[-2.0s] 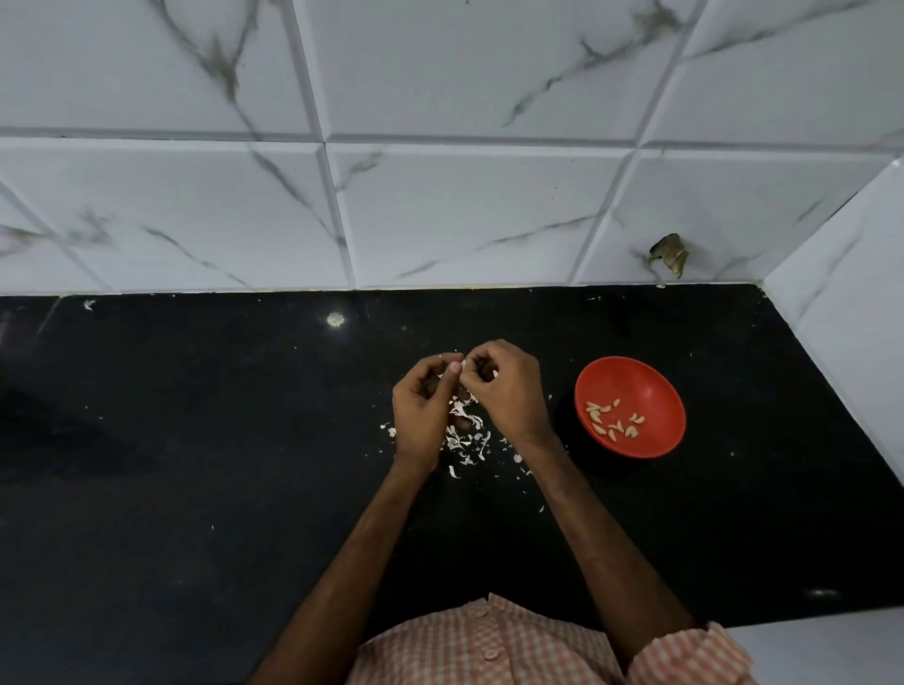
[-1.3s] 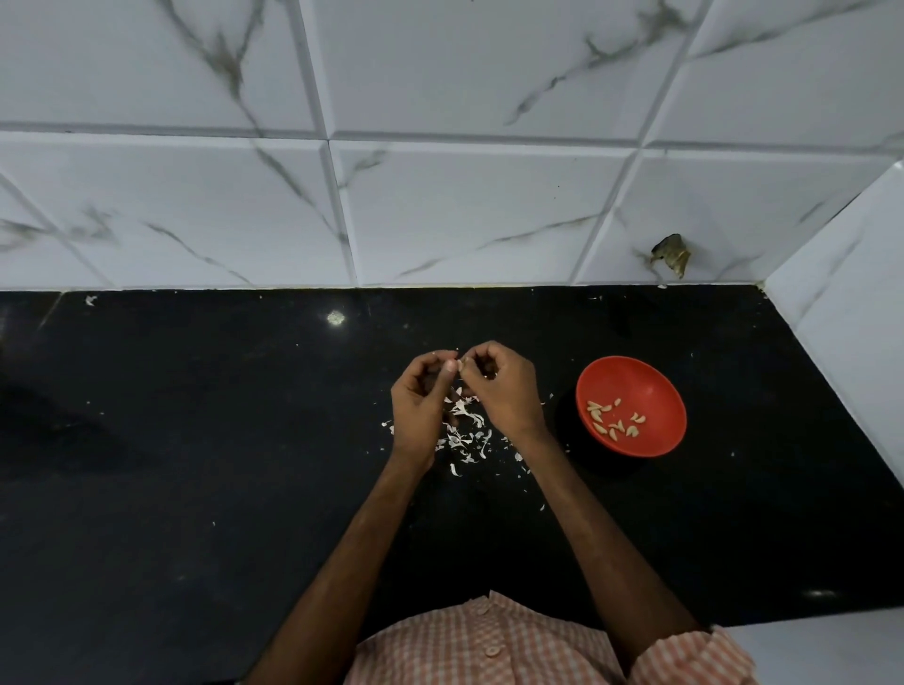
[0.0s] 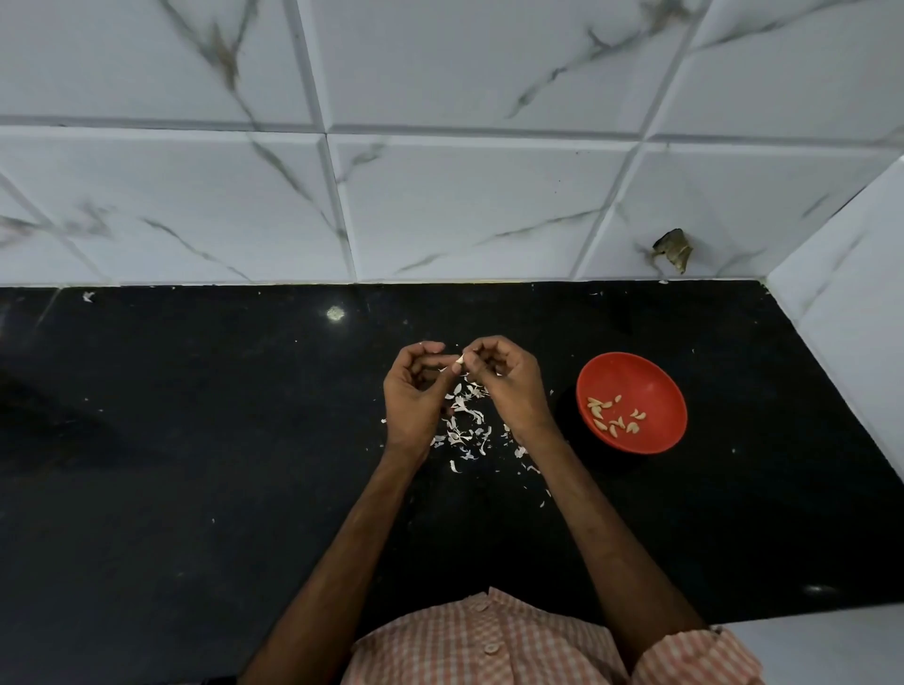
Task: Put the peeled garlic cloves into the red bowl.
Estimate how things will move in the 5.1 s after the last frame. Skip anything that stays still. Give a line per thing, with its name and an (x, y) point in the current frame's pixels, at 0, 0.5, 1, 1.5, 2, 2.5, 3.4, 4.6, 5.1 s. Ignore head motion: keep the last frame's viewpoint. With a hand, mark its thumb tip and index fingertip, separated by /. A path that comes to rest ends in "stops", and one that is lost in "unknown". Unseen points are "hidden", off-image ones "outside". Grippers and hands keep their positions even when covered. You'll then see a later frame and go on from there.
left hand: (458, 365)/(441, 349) (451, 362)/(438, 353) (444, 369)/(426, 363) (444, 364)/(428, 362) (439, 365)/(436, 361) (462, 357)/(460, 350) (460, 361)/(458, 359) (455, 357)/(458, 341) (456, 365)/(459, 356)
right hand: (465, 358)/(466, 356) (463, 363)/(465, 358) (460, 375)/(457, 363) (458, 366)/(455, 358) (470, 358)/(464, 353) (472, 356)/(466, 355) (470, 358)/(465, 356) (461, 352)/(480, 330) (462, 358)/(483, 333)

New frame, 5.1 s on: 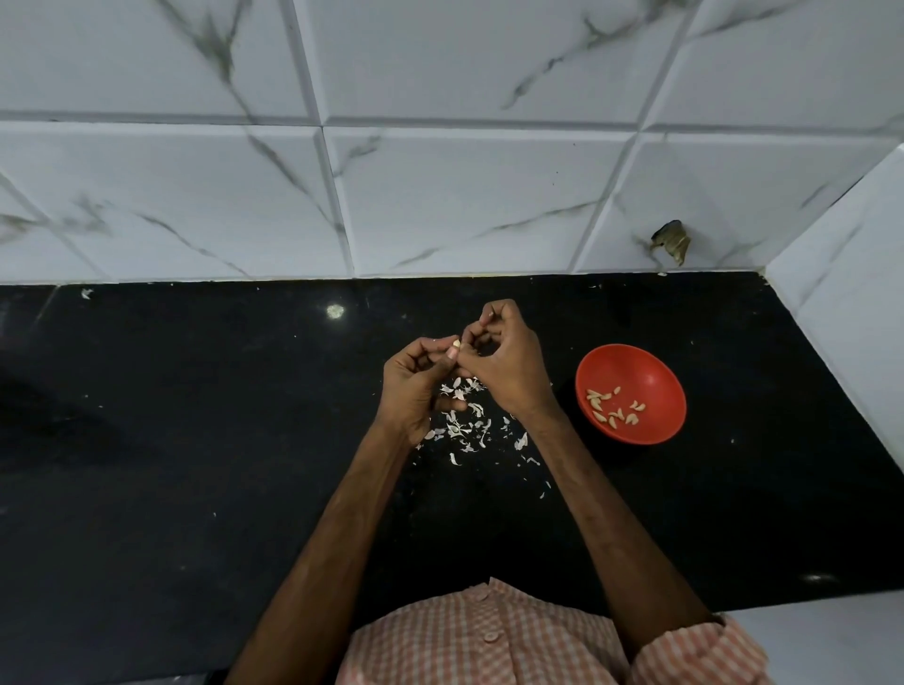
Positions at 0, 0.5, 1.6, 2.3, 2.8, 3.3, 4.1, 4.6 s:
left hand: (455, 357)/(458, 347) (449, 351)/(456, 341) (451, 345)/(451, 349) (446, 342)/(448, 347) (443, 340)/(444, 350) (453, 344)/(449, 342) (449, 349)/(451, 342) (447, 344)/(446, 333)
right hand: (461, 349)/(482, 324) (458, 345)/(484, 322) (465, 343)/(467, 339) stops

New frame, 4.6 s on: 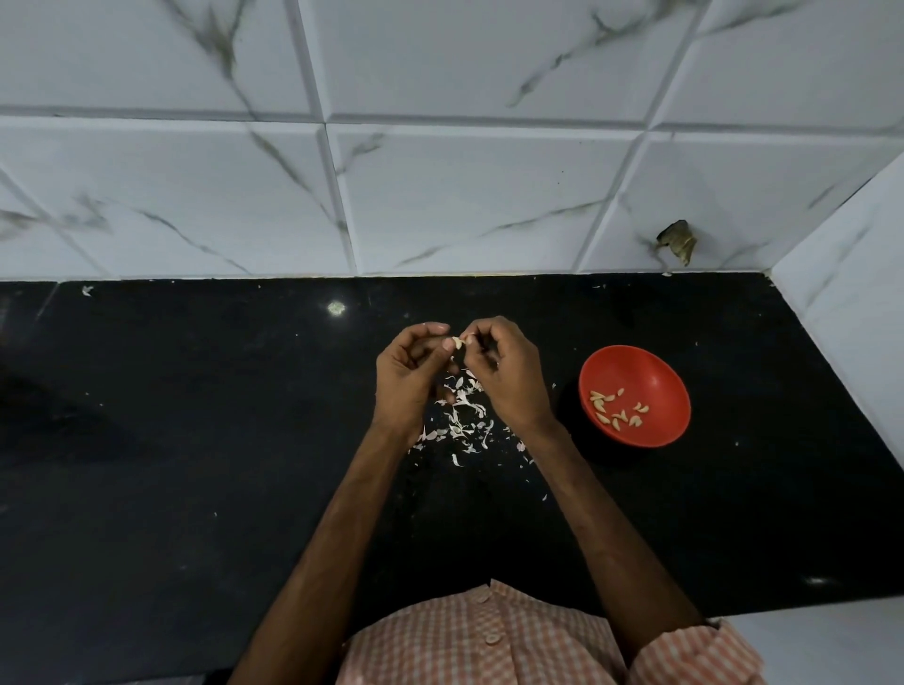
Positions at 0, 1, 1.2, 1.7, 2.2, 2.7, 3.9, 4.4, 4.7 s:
pile of white garlic skins: (465, 418) (465, 418) (465, 418) (465, 418) (465, 418) (465, 418) (465, 418) (478, 405) (479, 403)
left hand: (450, 346)/(450, 334) (450, 360)/(440, 340) (453, 362)/(439, 342) (462, 364)/(437, 344) (453, 358)/(441, 346) (448, 351)/(439, 340) (465, 441)/(474, 412) (460, 440)/(460, 431) (458, 438)/(451, 442)
right hand: (466, 340)/(465, 337) (481, 353)/(487, 361) (478, 357)/(485, 342) (459, 345)/(471, 331) (468, 338)/(479, 330) (475, 336)/(467, 337) (625, 405)/(619, 386) (637, 377)/(628, 365) (507, 447)/(531, 411)

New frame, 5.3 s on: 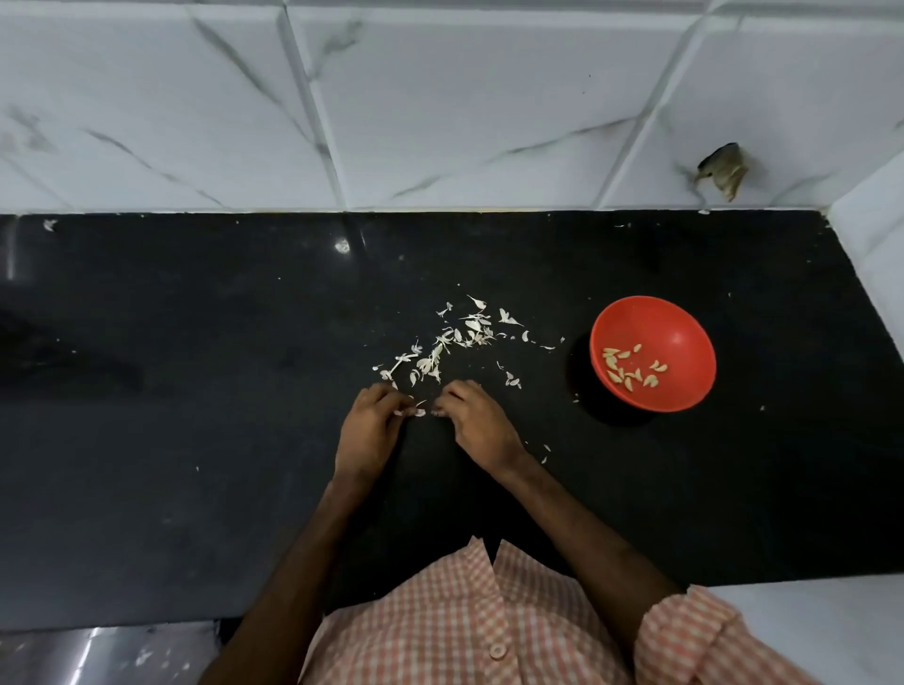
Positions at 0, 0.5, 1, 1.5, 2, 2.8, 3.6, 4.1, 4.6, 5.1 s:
small pale garlic clove: hidden hidden hidden hidden hidden hidden (473, 359) (468, 344) (471, 337) (472, 334)
pile of white garlic skins: (441, 353) (450, 357) (429, 385) (458, 392) (466, 396) (442, 380) (472, 403) stops
left hand: (405, 414)/(409, 405) (412, 387)/(413, 388) (395, 373)/(382, 346) (443, 400)/(428, 353) (455, 394)/(460, 372) (424, 374)/(424, 362) (453, 366)/(451, 373) (463, 346)/(463, 363) (473, 341)/(469, 360) (476, 335)/(474, 358)
right hand: (448, 410)/(437, 408) (490, 330)/(515, 300) (464, 367)/(462, 358) (519, 417)/(545, 387) (513, 415)/(533, 388) (442, 370)/(441, 354) (475, 366)/(474, 359) (473, 350)/(480, 353) (476, 346)/(473, 338) (479, 339)/(474, 336)

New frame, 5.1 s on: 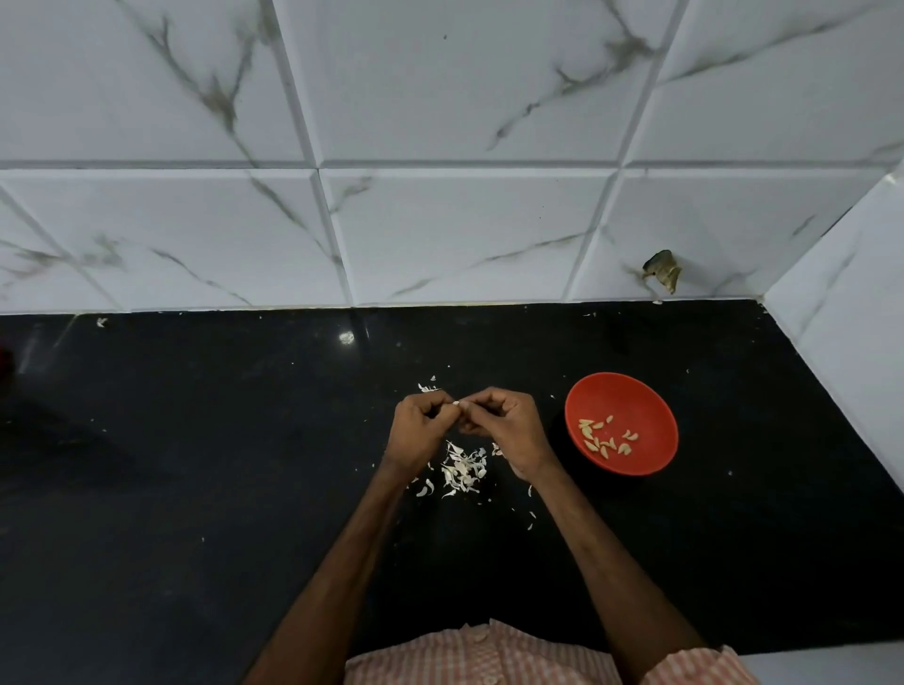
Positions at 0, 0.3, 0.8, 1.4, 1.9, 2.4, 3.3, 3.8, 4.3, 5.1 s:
small pale garlic clove: (456, 404) (457, 401) (451, 394) (458, 389) (468, 401) (460, 402) (457, 390) stops
left hand: (459, 404)/(458, 425) (451, 401)/(454, 422) (449, 397)/(451, 416) (451, 390)/(455, 416) (468, 404)/(466, 418) (453, 402)/(457, 421) (453, 392)/(460, 419) (449, 386)/(452, 413) (445, 386)/(444, 413) (444, 385)/(445, 411)
right hand: (463, 408)/(458, 405) (463, 404)/(458, 399) (457, 403)/(450, 395) (465, 392)/(460, 388) (473, 392)/(469, 397) (466, 400)/(465, 399) (462, 393)/(456, 389) (459, 388)/(456, 380) (456, 391)/(454, 385) (464, 377)/(457, 369)

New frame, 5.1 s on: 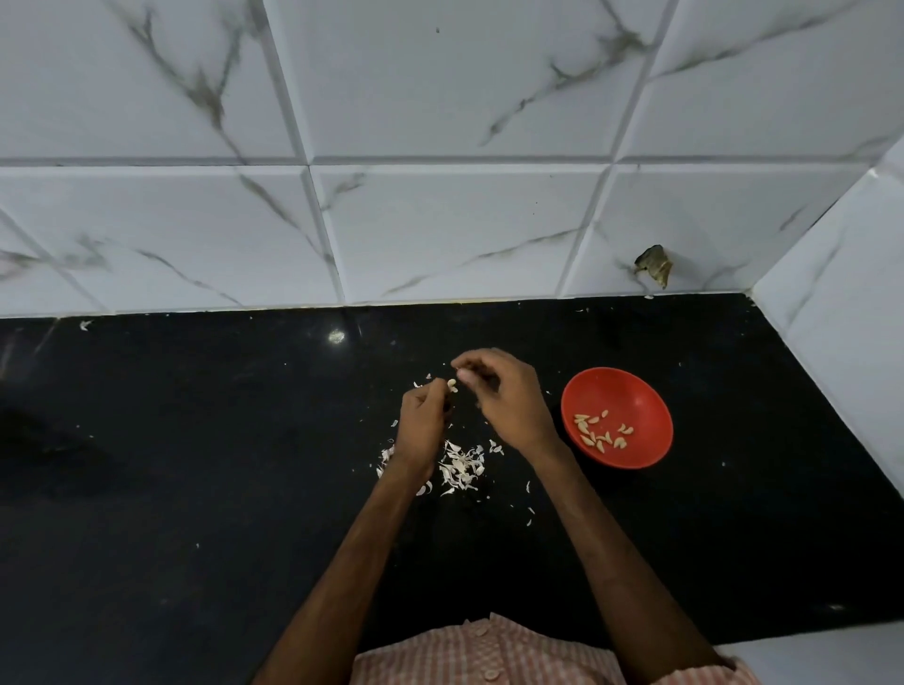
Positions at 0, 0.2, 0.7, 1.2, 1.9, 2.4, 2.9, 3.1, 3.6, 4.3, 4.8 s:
small pale garlic clove: (452, 384) (453, 387) (457, 386) (453, 383) (452, 381) (455, 376) (501, 389) (554, 407) (605, 413) stops
left hand: (442, 383)/(444, 409) (450, 380)/(456, 412) (447, 385)/(451, 415) (453, 380)/(453, 415) (452, 383)/(447, 411) (442, 379)/(444, 413) (452, 390)/(458, 417) (511, 400)/(521, 426) (584, 411)/(577, 432) (503, 454)/(511, 446) (422, 470)/(385, 427)
right hand: (462, 375)/(456, 367) (457, 380)/(451, 379) (461, 377)/(451, 375) (458, 384)/(445, 374) (459, 385)/(453, 374) (465, 376)/(452, 373) (507, 391)/(498, 374) (570, 393)/(555, 386) (648, 401)/(629, 397) (537, 456)/(530, 439) (518, 491)/(558, 469)

